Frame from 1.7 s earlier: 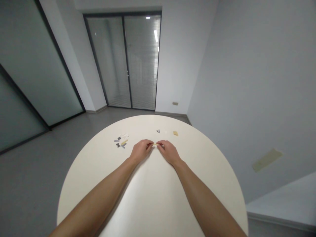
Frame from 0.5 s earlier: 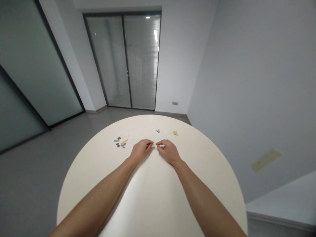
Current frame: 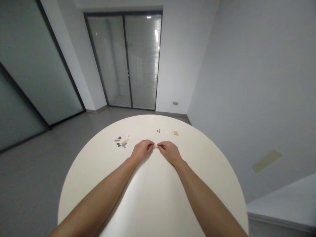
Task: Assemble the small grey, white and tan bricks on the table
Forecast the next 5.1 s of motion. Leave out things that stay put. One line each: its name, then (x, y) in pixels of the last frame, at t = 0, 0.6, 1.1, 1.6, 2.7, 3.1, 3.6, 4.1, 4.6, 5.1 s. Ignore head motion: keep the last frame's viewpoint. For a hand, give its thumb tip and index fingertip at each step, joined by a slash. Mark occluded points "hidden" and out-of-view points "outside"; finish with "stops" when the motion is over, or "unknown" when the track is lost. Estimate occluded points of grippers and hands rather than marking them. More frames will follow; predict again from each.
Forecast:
small tan brick: (156, 146) (172, 135) (176, 133) stops
long thin tan brick: (125, 142) (125, 142) (125, 142) (125, 142) (125, 142) (125, 143) (140, 144) (156, 146) stops
left hand: (152, 146)/(154, 146) (152, 147)/(155, 147) (152, 147)/(154, 146) (152, 147)/(154, 146) (144, 144)/(140, 141) (145, 143)/(141, 138) (156, 152)/(161, 141) (151, 148)/(154, 139) (152, 145)/(154, 145) (152, 146)/(154, 146)
right hand: (159, 147)/(157, 146) (175, 137)/(176, 137) (180, 134)/(181, 135) (178, 134)/(179, 135) (163, 146)/(164, 141) (163, 146)/(164, 141) (159, 148)/(159, 144) stops

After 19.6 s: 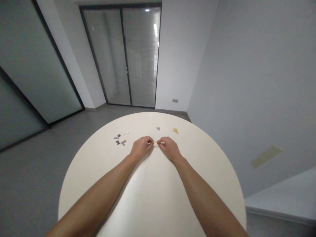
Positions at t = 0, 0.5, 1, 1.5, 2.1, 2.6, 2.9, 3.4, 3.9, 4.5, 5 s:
long thin tan brick: (156, 143) (155, 143) (156, 143) (155, 143) (160, 140) (171, 135) (174, 132) (176, 130) stops
right hand: (160, 144)/(158, 144) (159, 144)/(158, 143) (158, 144)/(158, 144) (158, 144)/(158, 143) (163, 141)/(163, 141) (175, 137)/(173, 137) (177, 134)/(176, 134) (179, 131)/(179, 131) stops

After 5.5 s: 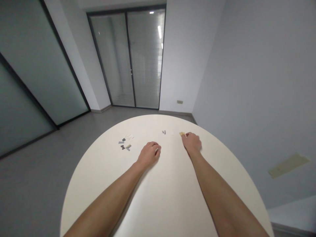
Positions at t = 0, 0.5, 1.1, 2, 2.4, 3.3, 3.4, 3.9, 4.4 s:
small white brick: hidden hidden hidden hidden (154, 143) (162, 146) stops
left hand: (159, 150)/(162, 149) (159, 150)/(162, 150) (159, 150)/(161, 149) (146, 142)/(145, 137) (152, 144)/(153, 142) (162, 148)/(162, 147) (161, 148)/(162, 147) (160, 148)/(162, 146) (162, 145)/(163, 146)
right hand: (184, 135)/(186, 136) (182, 134)/(186, 135) (181, 139)/(189, 134) (180, 143)/(187, 136) (174, 144)/(172, 140) (162, 147)/(161, 147) (163, 146)/(161, 147) (161, 148)/(161, 147) (163, 145)/(163, 145)

